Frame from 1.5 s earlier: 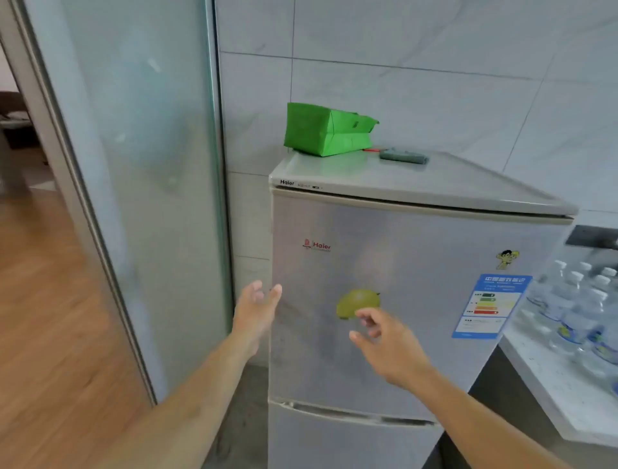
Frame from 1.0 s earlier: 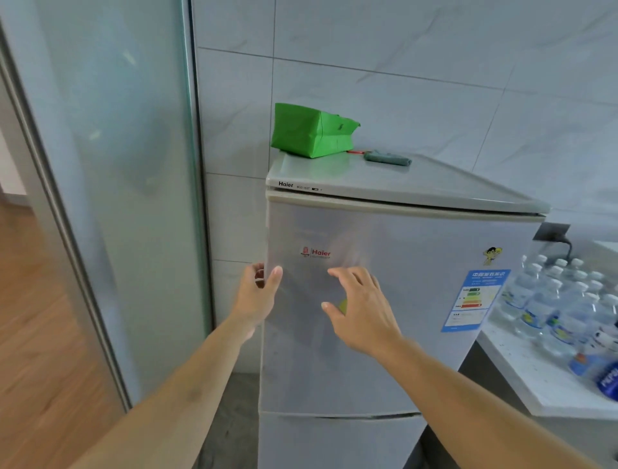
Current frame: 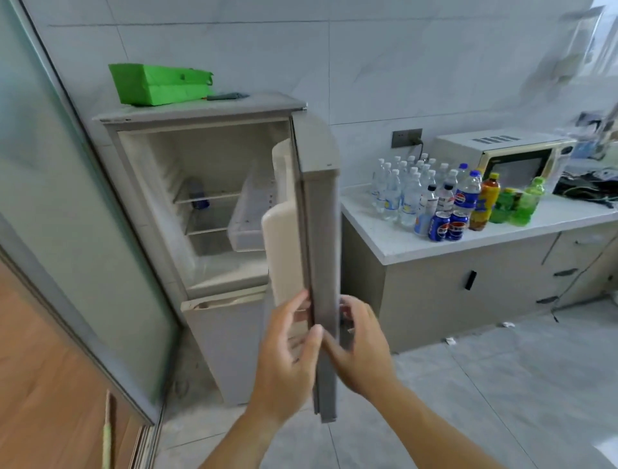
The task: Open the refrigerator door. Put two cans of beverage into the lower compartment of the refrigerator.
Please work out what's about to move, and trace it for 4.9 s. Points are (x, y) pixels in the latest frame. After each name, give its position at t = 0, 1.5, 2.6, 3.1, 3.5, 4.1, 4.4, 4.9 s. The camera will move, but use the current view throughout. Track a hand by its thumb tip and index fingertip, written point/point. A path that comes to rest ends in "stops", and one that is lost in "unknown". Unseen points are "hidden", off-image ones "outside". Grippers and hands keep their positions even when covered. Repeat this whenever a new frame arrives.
silver upper refrigerator door: (309, 251) (380, 190) (390, 215) stops
blue Pepsi can: (438, 226) (438, 226) (438, 226) (438, 226) (439, 223) (469, 235) (484, 258) (492, 338)
blue Pepsi can: (457, 225) (457, 225) (457, 225) (457, 225) (455, 223) (473, 231) (485, 245) (493, 309)
left hand: (319, 326)/(309, 290) (416, 251)/(422, 247) (485, 240)/(481, 230) (453, 228)/(427, 225) (453, 223)/(434, 219) (478, 232)/(462, 228) (489, 248)/(478, 257) (485, 330)/(479, 326)
right hand: (315, 331)/(332, 299) (461, 191)/(455, 189) (481, 224)/(482, 226) (462, 225)/(465, 219) (451, 224)/(458, 219) (472, 226)/(468, 227) (485, 233)/(475, 242) (489, 292)/(479, 308)

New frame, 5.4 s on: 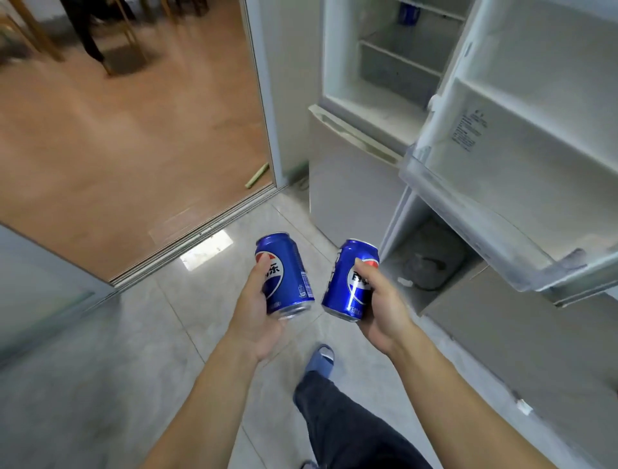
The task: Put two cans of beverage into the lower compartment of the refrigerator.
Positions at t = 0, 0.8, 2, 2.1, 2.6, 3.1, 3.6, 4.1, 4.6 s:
blue Pepsi can: (284, 276) (285, 111) (328, 14) (330, 11) (332, 5) (338, 3) outside outside (374, 3)
blue Pepsi can: (351, 280) (329, 130) (383, 26) (387, 28) (388, 13) (395, 7) outside stops
left hand: (273, 257)/(294, 256) (283, 101)/(296, 118) (337, 21)/(337, 26) (339, 19)/(339, 25) (343, 19)/(340, 20) (349, 22)/(345, 23) (349, 17)/(348, 25) outside/(363, 15) (319, 33)/(325, 42)
right hand: (350, 266)/(339, 266) (331, 117)/(328, 131) (369, 30)/(391, 23) (373, 31)/(395, 23) (378, 18)/(394, 7) (394, 24)/(396, 26) (384, 20)/(383, 18) (349, 28)/(364, 20) (369, 25)/(388, 11)

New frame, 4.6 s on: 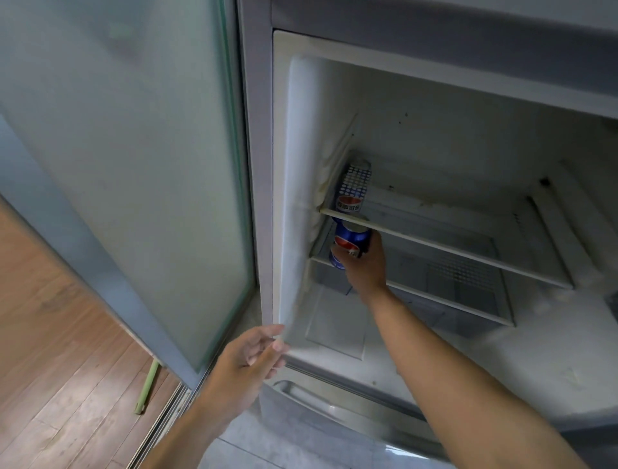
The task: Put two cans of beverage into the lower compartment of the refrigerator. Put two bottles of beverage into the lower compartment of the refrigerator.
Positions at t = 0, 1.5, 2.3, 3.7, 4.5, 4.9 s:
blue Pepsi can: (350, 244) (364, 280) hidden hidden hidden hidden
left hand: (281, 346)/(285, 331) outside outside outside outside outside
right hand: (333, 253)/(354, 228) outside unknown

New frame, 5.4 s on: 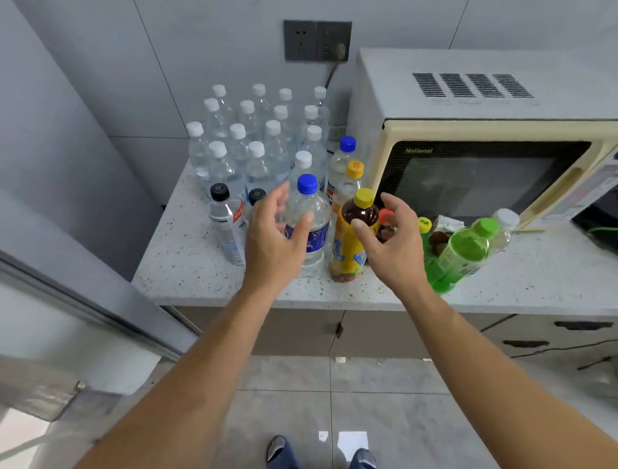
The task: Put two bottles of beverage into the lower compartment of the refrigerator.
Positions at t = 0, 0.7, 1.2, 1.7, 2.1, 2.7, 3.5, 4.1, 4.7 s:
large clear Pepsi bottle with blue cap: (308, 227) (312, 234) (306, 247) (249, 371) outside outside outside outside outside
yellow lemon tea bottle: (353, 238) (355, 244) (361, 251) (358, 347) (268, 447) outside outside outside outside
left hand: (307, 213)/(287, 185) (335, 249)/(312, 205) (333, 267)/(304, 226) (258, 364)/(252, 349) outside outside outside outside outside
right hand: (356, 222)/(376, 199) (337, 252)/(362, 212) (343, 266)/(365, 229) (366, 313)/(345, 318) (240, 430)/(236, 425) outside outside outside outside

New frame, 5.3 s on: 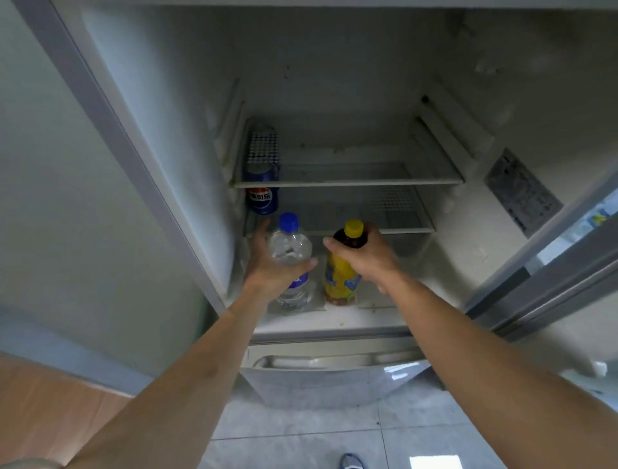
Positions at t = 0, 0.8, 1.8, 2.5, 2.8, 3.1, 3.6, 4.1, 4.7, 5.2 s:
large clear Pepsi bottle with blue cap: (291, 261) (281, 290) (297, 303) (294, 210) (296, 207) (298, 191) (299, 184) (295, 195) (295, 195) hidden
yellow lemon tea bottle: (345, 264) (358, 299) (361, 294) (334, 205) (333, 202) (331, 188) (329, 181) (331, 188) (331, 188) hidden
left hand: (318, 262)/(276, 226) (278, 277)/(268, 262) (284, 326)/(289, 338) (301, 228)/(273, 218) (297, 250)/(297, 220) (299, 233)/(301, 197) (304, 241)/(299, 198) (287, 297)/(288, 299) (361, 438)/(360, 448) outside
right hand: (323, 238)/(344, 234) (349, 303)/(370, 288) (351, 326)/(363, 321) (316, 240)/(332, 212) (323, 243)/(340, 215) (328, 225)/(348, 191) (325, 216)/(343, 191) (337, 271)/(339, 281) outside outside

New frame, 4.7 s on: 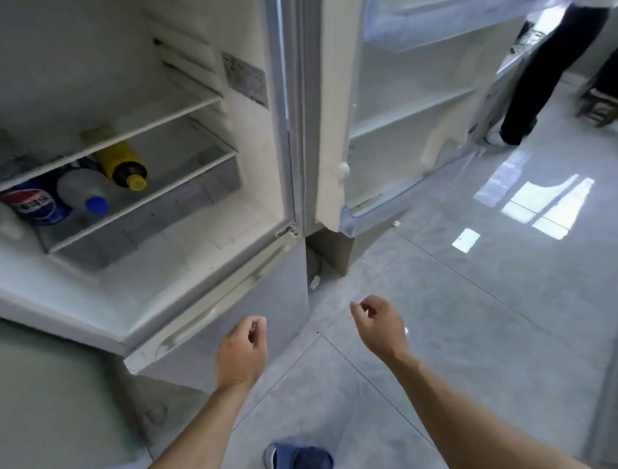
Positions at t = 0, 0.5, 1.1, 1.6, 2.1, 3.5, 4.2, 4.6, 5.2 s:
white-labelled bottle with black cap: hidden hidden hidden hidden hidden (407, 80) (401, 77) (410, 79) (486, 94)
blue and white bottle with black cap: hidden hidden hidden hidden (391, 101) (391, 101) (389, 98) (401, 96) (437, 117)
left hand: (259, 322)/(264, 330) (339, 423)/(337, 435) (351, 397)/(348, 404) (439, 331)/(437, 341) (452, 289)/(456, 296) (451, 126)/(436, 129) (406, 84)/(382, 82) (413, 85)/(394, 86) (485, 103)/(468, 100)
right hand: (354, 304)/(362, 322) outside outside outside outside (459, 110)/(457, 114) (415, 85)/(405, 71) (425, 80)/(418, 68) (463, 97)/(452, 88)

